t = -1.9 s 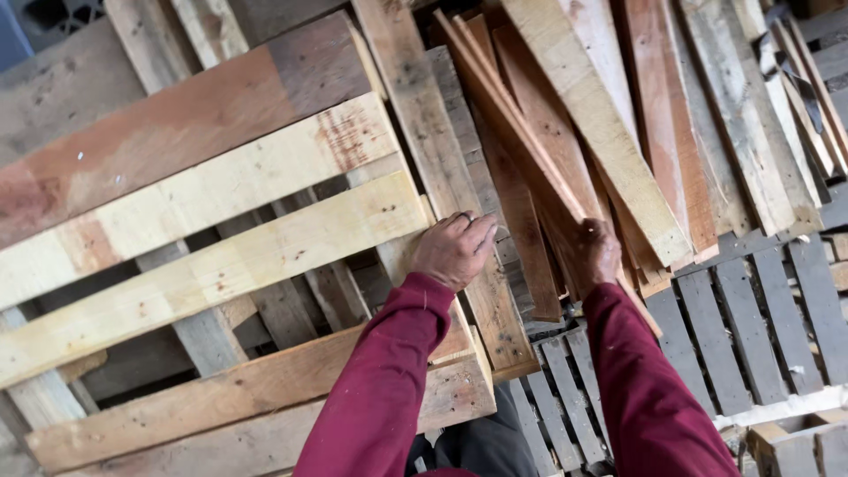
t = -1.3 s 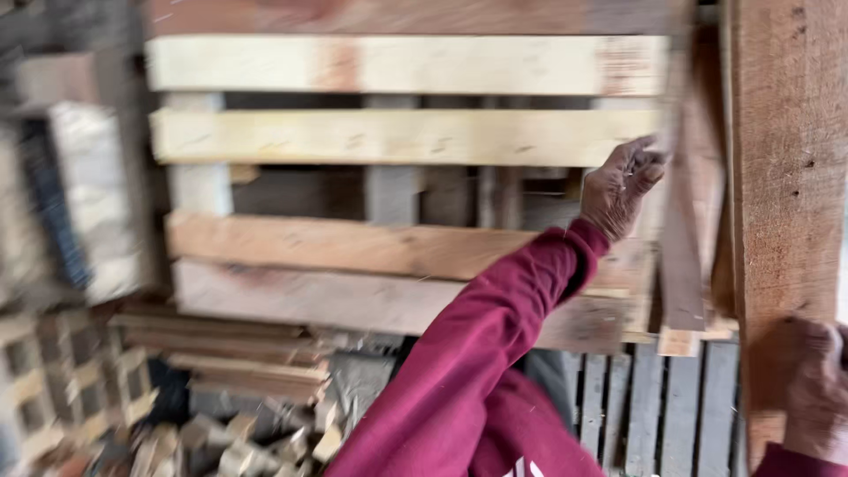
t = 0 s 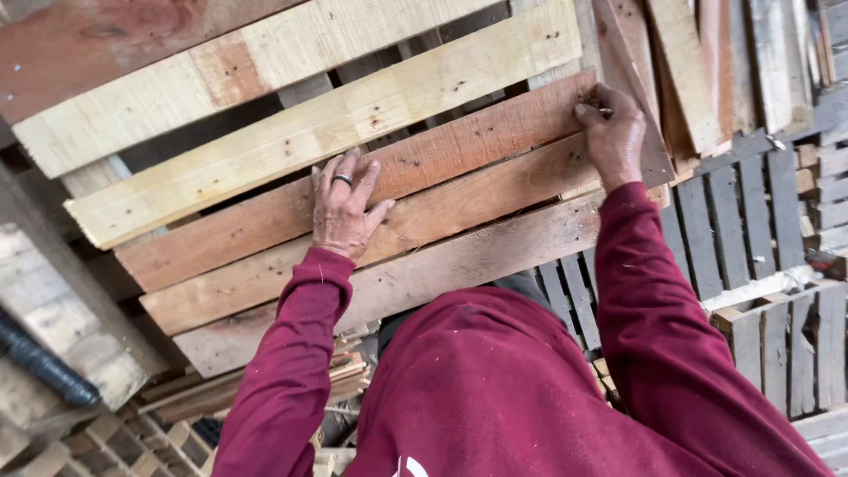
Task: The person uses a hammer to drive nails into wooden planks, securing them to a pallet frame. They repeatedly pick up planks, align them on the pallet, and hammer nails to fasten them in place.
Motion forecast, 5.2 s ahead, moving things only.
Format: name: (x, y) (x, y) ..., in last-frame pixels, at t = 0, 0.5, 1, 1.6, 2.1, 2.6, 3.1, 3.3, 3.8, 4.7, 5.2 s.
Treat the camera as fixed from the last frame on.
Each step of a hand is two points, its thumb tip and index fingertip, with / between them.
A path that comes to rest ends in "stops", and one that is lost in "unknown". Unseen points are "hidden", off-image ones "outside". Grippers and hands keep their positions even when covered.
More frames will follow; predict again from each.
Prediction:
cream plank with rust-colored stains: (278, 53) (278, 53) (310, 62) (324, 67) (310, 62) stops
pale yellow wooden plank: (331, 123) (331, 123) (331, 123) (331, 123) (331, 123) (344, 123) (347, 119) (345, 122) (352, 154) (334, 138) (337, 138)
left hand: (391, 206)/(377, 161) (392, 177)/(367, 136) (361, 90)/(324, 10) (378, 100)/(324, 30) (379, 134)/(334, 78) (324, 179)/(287, 122) (330, 170)/(284, 117) (307, 177)/(260, 124) (320, 199)/(280, 187) (299, 202)/(253, 140) (299, 200)/(252, 143)
right hand: (580, 106)/(596, 81) (583, 87)/(587, 79) outside (552, 6)/(556, 7) (569, 28)/(570, 23) (562, 52)/(570, 40) (561, 36)/(564, 19) (564, 30)/(568, 12) (578, 26)/(584, 27) (568, 45)/(570, 34) (559, 63)/(558, 51)

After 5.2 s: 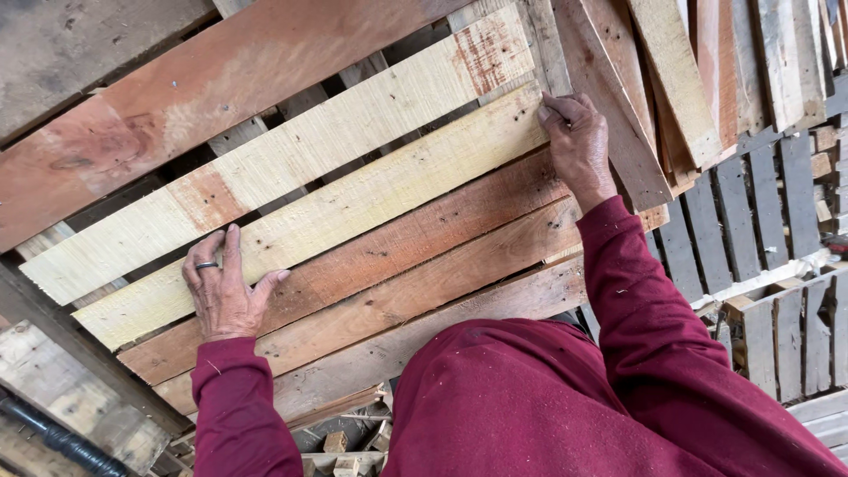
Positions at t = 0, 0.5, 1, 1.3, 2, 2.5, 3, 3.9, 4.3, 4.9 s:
reddish-orange wooden plank: (355, 266) (355, 266) (355, 266) (355, 266) (355, 266) (357, 258) (355, 253) (364, 262) (369, 264) (372, 262)
left hand: (288, 275)/(236, 229) (266, 280)/(206, 270) (188, 346)/(150, 364) (194, 368)/(146, 384) (187, 369)/(154, 370) (157, 346)/(115, 355) (226, 298)/(167, 292) (427, 252)/(398, 203) (424, 256)/(395, 208) (422, 264)/(394, 217)
right hand: (540, 114)/(539, 100) (575, 143)/(572, 134) (569, 179)/(575, 167) (572, 199)/(578, 189) (580, 212)/(582, 204) (561, 163)/(568, 155) (557, 162)/(562, 156) (554, 173)/(554, 167) (586, 173)/(572, 174) (566, 199)/(564, 190)

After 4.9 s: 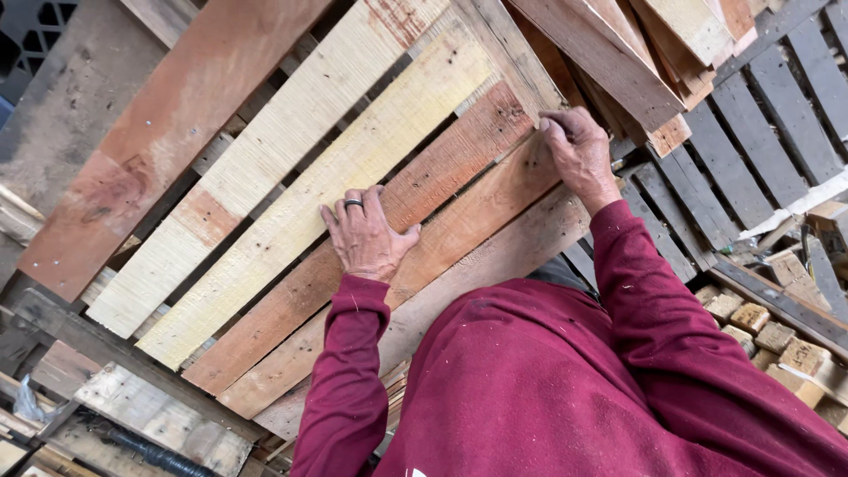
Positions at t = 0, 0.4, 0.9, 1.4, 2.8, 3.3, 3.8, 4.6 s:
reddish-orange wooden plank: (364, 236) (357, 237) (357, 237) (357, 237) (357, 237) (361, 237) (361, 233) (341, 234)
pale yellow wooden plank: (322, 192) (321, 194) (322, 195) (313, 193) (318, 196) (303, 192) stops
left hand: (418, 229)/(376, 188) (400, 176)/(350, 134) (396, 183)/(354, 136) (354, 121)/(323, 92) (421, 156)/(384, 112) (474, 180)/(454, 139) (461, 179)/(442, 140) (495, 228)/(470, 185)
right hand: (543, 122)/(541, 115) (487, 62)/(492, 56) (489, 65)/(492, 59) (454, 6)/(456, 5) (503, 44)/(500, 51) (526, 116)/(526, 110) (520, 109)/(519, 103) (547, 150)/(546, 143)

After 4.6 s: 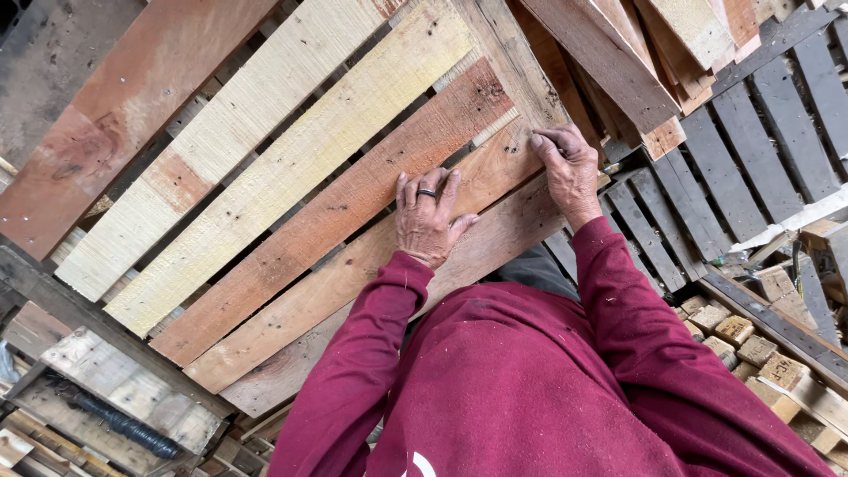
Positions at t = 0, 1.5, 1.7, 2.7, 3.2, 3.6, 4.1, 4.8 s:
tan wooden plank: (371, 254) (367, 232) (371, 274) (374, 275) (360, 245) (350, 258) (357, 257) (357, 257)
left hand: (478, 217)/(454, 170) (347, 252)/(303, 241) (359, 292)/(349, 294) (368, 308)/(343, 287) (329, 272)/(306, 267) (384, 275)/(336, 246) (501, 192)/(471, 147) (500, 187)/(472, 139)
right hand: (535, 140)/(535, 133) (561, 101)/(546, 96) (580, 109)/(561, 104) (579, 109)/(579, 103) (543, 101)/(549, 88) (527, 122)/(535, 108) (539, 141)/(538, 130) (520, 167)/(525, 156)

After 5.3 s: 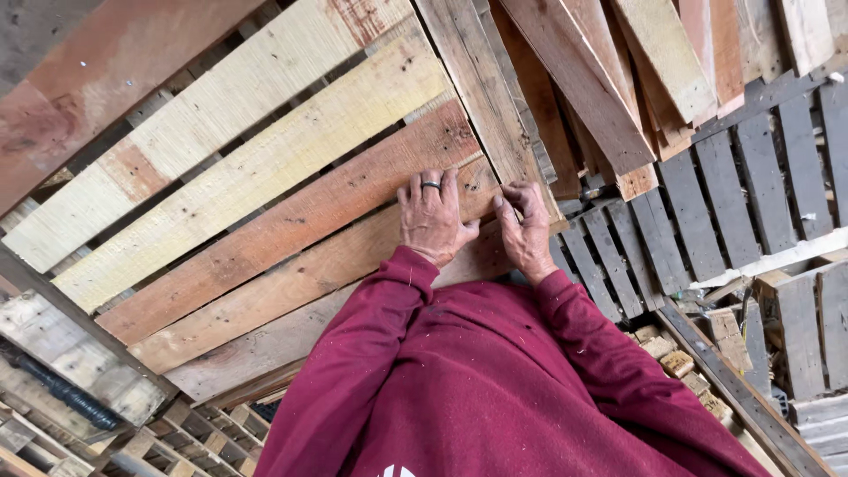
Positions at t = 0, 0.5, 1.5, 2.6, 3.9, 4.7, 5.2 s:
tan wooden plank: (322, 265) (316, 269) (176, 301) stops
handful of dark nails: hidden hidden hidden (99, 403) (65, 401) (57, 374) (62, 384)
left hand: (474, 220)/(452, 167) (478, 222)/(456, 163) (120, 369)/(120, 360) (96, 417)/(97, 406) (34, 426)/(33, 403) (22, 391)/(35, 374) (43, 397)/(35, 390)
right hand: (498, 201)/(503, 192) (502, 197)/(509, 179) (180, 307)/(172, 306) (86, 411)/(67, 404) (67, 411)/(58, 407) (25, 398)/(31, 388) outside

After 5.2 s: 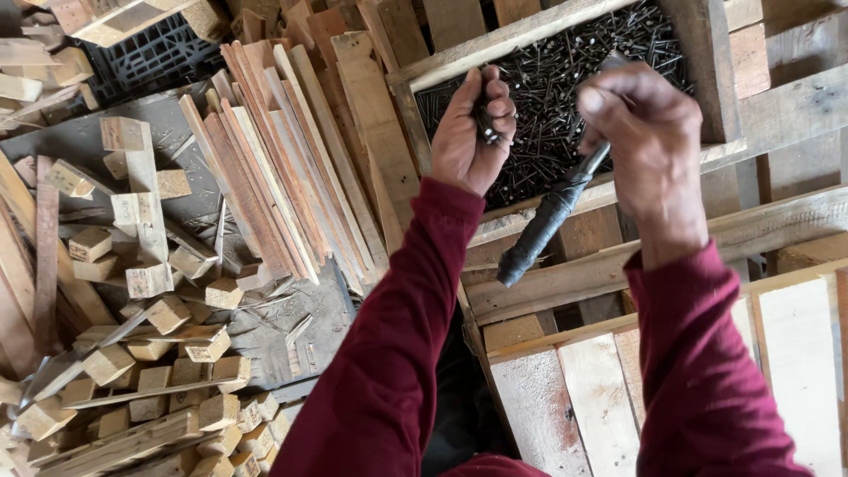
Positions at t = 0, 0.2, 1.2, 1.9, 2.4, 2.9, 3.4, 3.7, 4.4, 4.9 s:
claw hammer with black grip: (583, 170) (583, 170) (583, 170) (706, 365) outside outside outside outside outside outside
handful of dark nails: (486, 122) (498, 125) (493, 157) (574, 315) outside outside outside outside outside outside
left hand: (466, 65)/(491, 69) (479, 79)/(504, 81) (513, 115)/(507, 113) (591, 287)/(582, 293) outside outside outside outside outside outside
right hand: (583, 79)/(575, 93) (587, 119)/(583, 124) (569, 235)/(543, 241) (653, 419)/(639, 396) outside outside outside outside outside outside

